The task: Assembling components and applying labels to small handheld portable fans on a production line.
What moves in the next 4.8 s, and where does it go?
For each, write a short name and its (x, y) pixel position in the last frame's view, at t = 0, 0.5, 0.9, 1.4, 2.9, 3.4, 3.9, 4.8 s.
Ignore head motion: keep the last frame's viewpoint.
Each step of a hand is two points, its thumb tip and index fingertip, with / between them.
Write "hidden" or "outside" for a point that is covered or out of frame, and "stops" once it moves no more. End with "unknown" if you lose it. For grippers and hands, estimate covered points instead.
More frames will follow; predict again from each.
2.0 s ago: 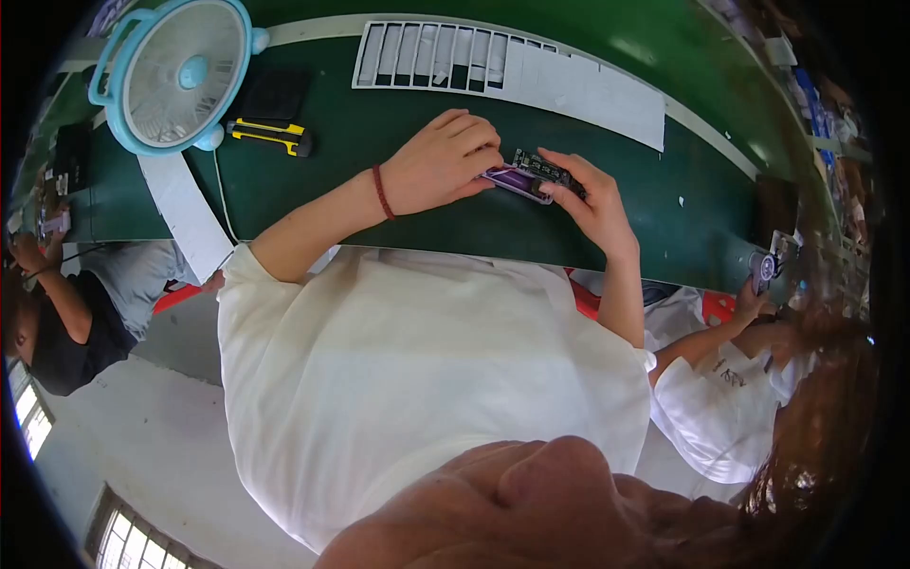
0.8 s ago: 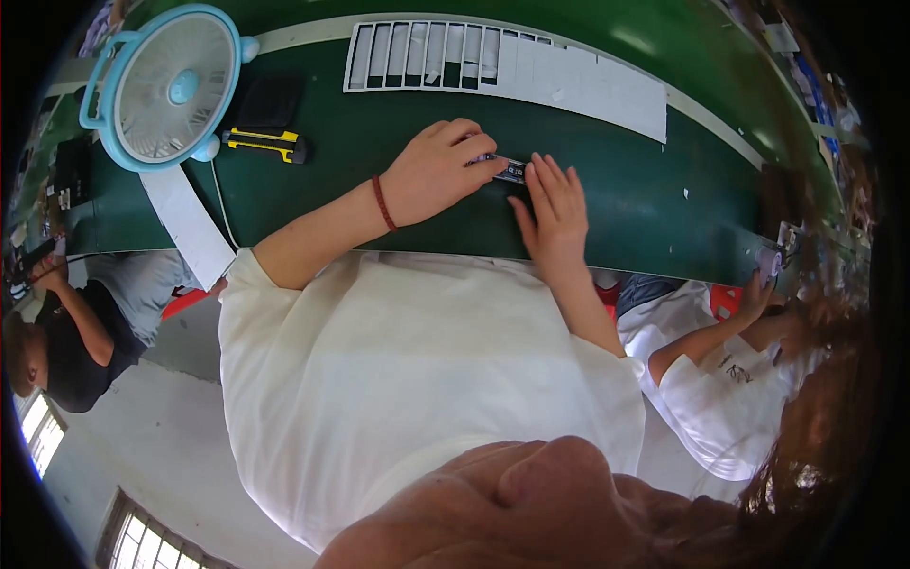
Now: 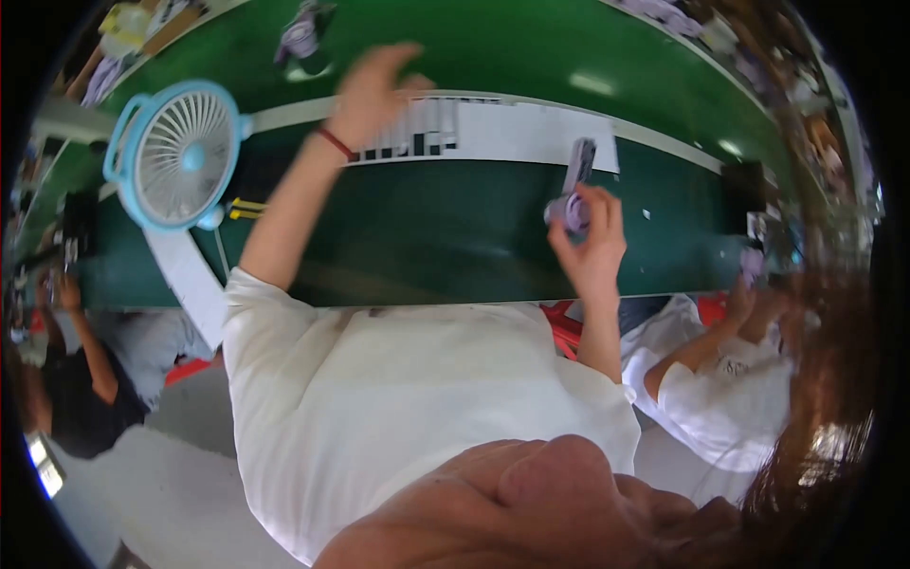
lilac handheld fan: (573, 196) (676, 173) stops
lilac handheld fan: (300, 36) (316, 18) (463, 77) (442, 224) stops
small black foam pad: hidden hidden hidden hidden hidden hidden (476, 152) (477, 191)
left hand: (426, 86)/(414, 49) (327, 37)/(303, 18) (415, 90)/(444, 55) (427, 254)/(452, 223) (422, 182)/(440, 172) (427, 187)/(449, 172) (429, 181)/(446, 167) (459, 202)/(460, 196)
right hand: (560, 221)/(580, 188) (670, 198)/(682, 174) (497, 158)/(570, 94) (472, 319)/(463, 294) (474, 155)/(467, 149) (463, 168)/(458, 161) (479, 151)/(478, 149) (485, 194)/(483, 183)

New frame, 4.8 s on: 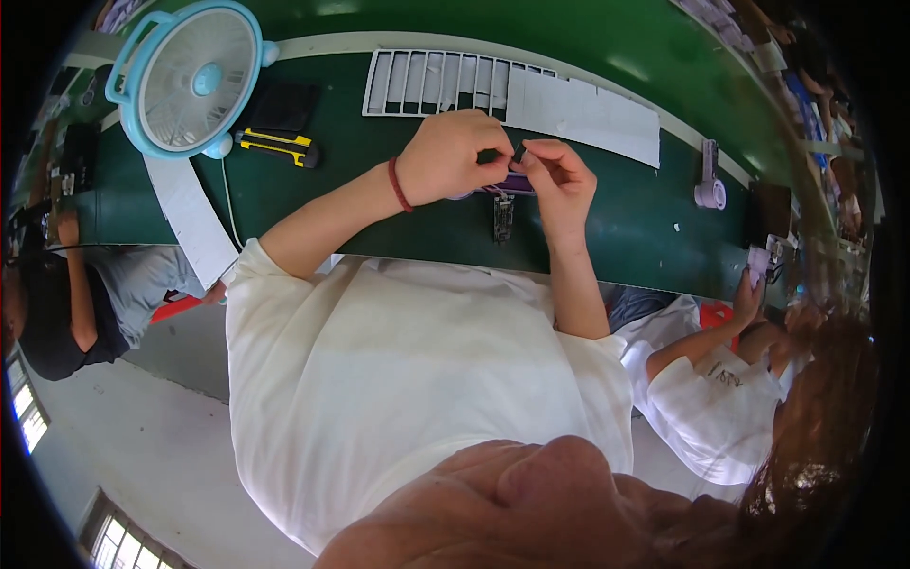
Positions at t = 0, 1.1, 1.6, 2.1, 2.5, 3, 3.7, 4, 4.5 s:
small black foam pad: (519, 152) (533, 170) (535, 170) (532, 171) (529, 171) hidden hidden hidden hidden
left hand: (499, 160)/(501, 154) (472, 207)/(491, 197) (472, 208)/(490, 202) (474, 207)/(487, 202) (484, 209)/(494, 188) (472, 197)/(479, 190) (483, 197)/(498, 171) (475, 197)/(496, 184) (493, 220)/(514, 164)
right hand: (526, 156)/(527, 145) (531, 182)/(537, 176) (546, 188)/(541, 181) (543, 179)/(546, 172) (579, 186)/(585, 157) (540, 204)/(537, 178) (516, 208)/(513, 183) (509, 209)/(516, 184) (491, 232)/(528, 188)

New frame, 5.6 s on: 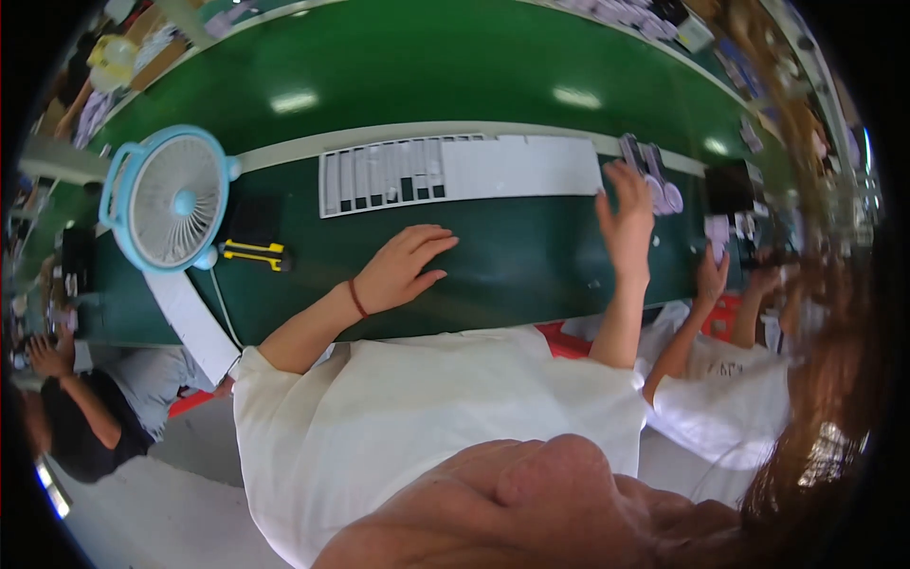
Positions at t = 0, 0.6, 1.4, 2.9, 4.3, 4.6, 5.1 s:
lilac handheld fan: hidden (266, 68) (483, 266) (453, 244) (443, 249) (443, 249) (447, 237)
small black foam pad: hidden hidden hidden hidden (475, 150) (475, 175) (475, 217)
left hand: (438, 276)/(456, 242) (314, 98)/(280, 69) (463, 239)/(487, 230) (437, 267)/(442, 251) (444, 204)/(458, 187) (424, 289)/(452, 242) (441, 276)/(444, 266)
right hand: (604, 194)/(610, 169) (446, 250)/(434, 236) (465, 223)/(476, 191) (474, 252)/(467, 239) (480, 150)/(475, 148) (503, 228)/(504, 224) (478, 228)/(480, 222)

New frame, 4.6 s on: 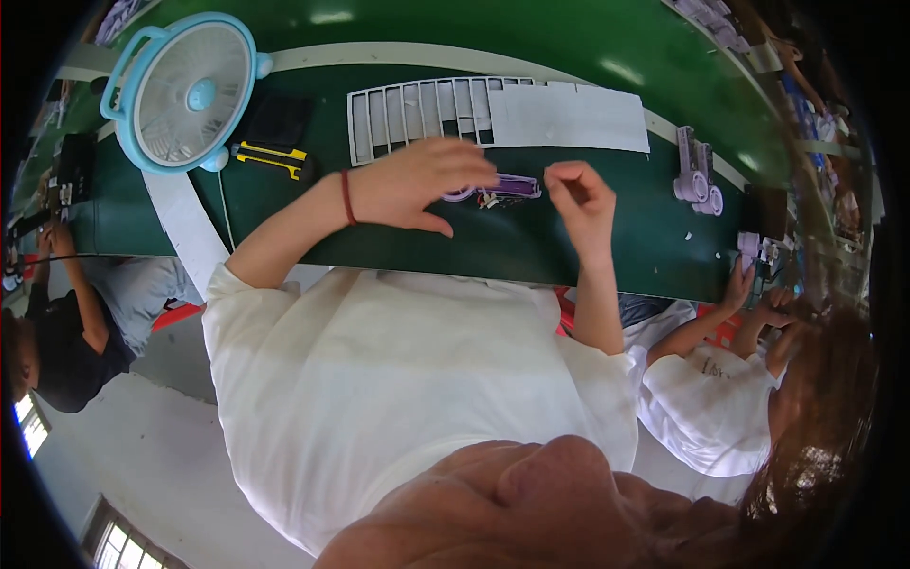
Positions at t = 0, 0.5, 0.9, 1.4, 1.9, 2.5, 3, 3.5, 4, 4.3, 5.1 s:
lilac handheld fan: (707, 186) (707, 186) (707, 186) (707, 186) (707, 186) (707, 186) (707, 186) (707, 186) (707, 186) (707, 186) (677, 205)
small black foam pad: (524, 115) (518, 159) (518, 162) (517, 166) (515, 171) (512, 173) (514, 175) (513, 176) (509, 176) (510, 179) (515, 180)
left hand: (452, 223)/(493, 179) (471, 213)/(477, 203) (461, 212)/(474, 198) (458, 209)/(471, 200) (461, 206)/(468, 194) (469, 207)/(470, 188) (467, 207)/(472, 188) (467, 207)/(473, 185) (462, 205)/(463, 186) (458, 204)/(462, 186) (462, 208)/(469, 192)
right hand: (546, 177)/(548, 172) (520, 170)/(524, 165) (520, 173)/(517, 166) (518, 171)/(518, 162) (558, 169)/(559, 153) (576, 178)/(599, 157) (629, 178)/(655, 175) (634, 186)/(659, 184) (635, 189)/(658, 183) (649, 183)/(666, 165) (686, 155)/(705, 162)

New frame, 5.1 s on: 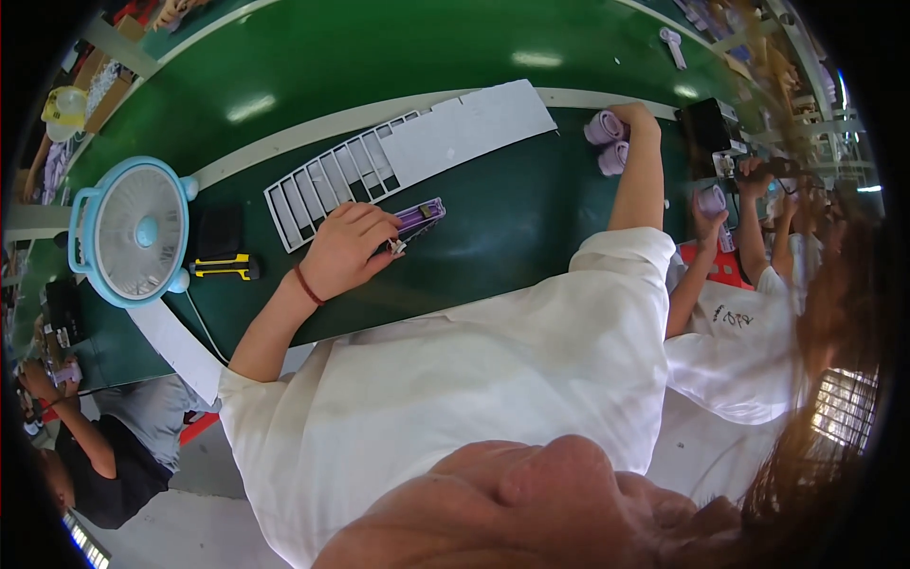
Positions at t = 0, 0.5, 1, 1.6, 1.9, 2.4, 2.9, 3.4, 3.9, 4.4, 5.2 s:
lilac handheld fan: (614, 158) (618, 149) (595, 111) (595, 116) (595, 116) (595, 116) (595, 116) (595, 116) (595, 116) (595, 116) (598, 105)
lilac handheld fan: (606, 128) (614, 119) (618, 118) (617, 129) (617, 129) (617, 129) (617, 129) (617, 129) (617, 129) (617, 129) (622, 114)
lilac handheld fan: (407, 216) (405, 216) (401, 217) (401, 220) (404, 217) (412, 222) (411, 224) (408, 231) (416, 226) (553, 123) (572, 106)
white sheet of adhesive pads: (405, 151) (405, 151) (405, 151) (405, 151) (405, 151) (405, 151) (405, 151) (405, 151) (405, 151) (405, 151) (402, 171)
left hand: (393, 254)/(391, 238) (393, 250)/(393, 236) (388, 251)/(388, 239) (393, 250)/(394, 236) (398, 246)/(397, 229) (395, 245)/(401, 232) (401, 244)/(399, 229) (403, 243)/(409, 222) (403, 244)/(410, 228) (372, 230)/(371, 194) (370, 230)/(372, 200)
right hand: (602, 106)/(625, 104) (631, 151)/(628, 108) (579, 131)/(622, 134) (448, 223)/(431, 192) (428, 240)/(414, 214) (451, 228)/(441, 201) (446, 234)/(431, 209) (431, 240)/(416, 214) (446, 245)/(434, 211) (556, 156)/(570, 146) (564, 124)/(608, 121)

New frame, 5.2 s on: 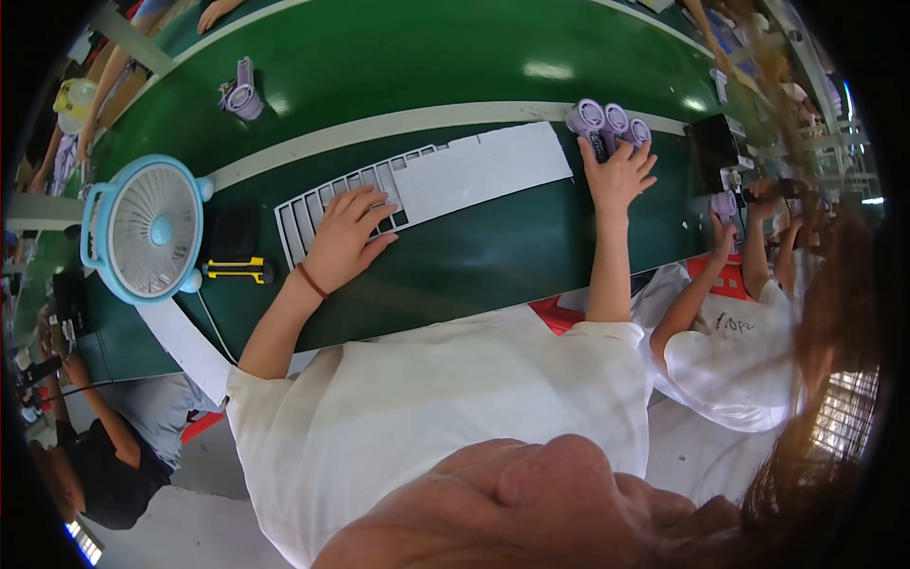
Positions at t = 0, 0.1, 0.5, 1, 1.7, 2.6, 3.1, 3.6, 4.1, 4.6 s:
lilac handheld fan: (614, 125) (616, 125) (642, 131) (654, 128) (654, 140) stops
lilac handheld fan: (637, 135) (638, 137) (663, 144) (673, 139) (670, 157) stops
lilac handheld fan: (589, 125) (590, 125) (621, 128) (635, 128) (634, 139) stops
lilac handheld fan: (245, 94) (245, 94) (245, 94) (245, 94) (336, 79) (410, 251) stops
left hand: (387, 238)/(391, 209) (386, 240)/(393, 212) (383, 240)/(392, 210) (384, 239)/(385, 207) (334, 95)/(324, 70) (398, 270)/(404, 261) (409, 272)/(413, 268) (398, 239)/(396, 223) (394, 216)/(404, 194) (393, 212)/(405, 190)
right hand: (580, 143)/(624, 141) (584, 140)/(625, 142) (609, 140)/(644, 144) (625, 134)/(646, 141) (523, 172)/(549, 133) (456, 240)/(437, 217) (450, 256)/(440, 241) (443, 207)/(435, 193) (414, 168)/(410, 165) (415, 159)/(412, 152)

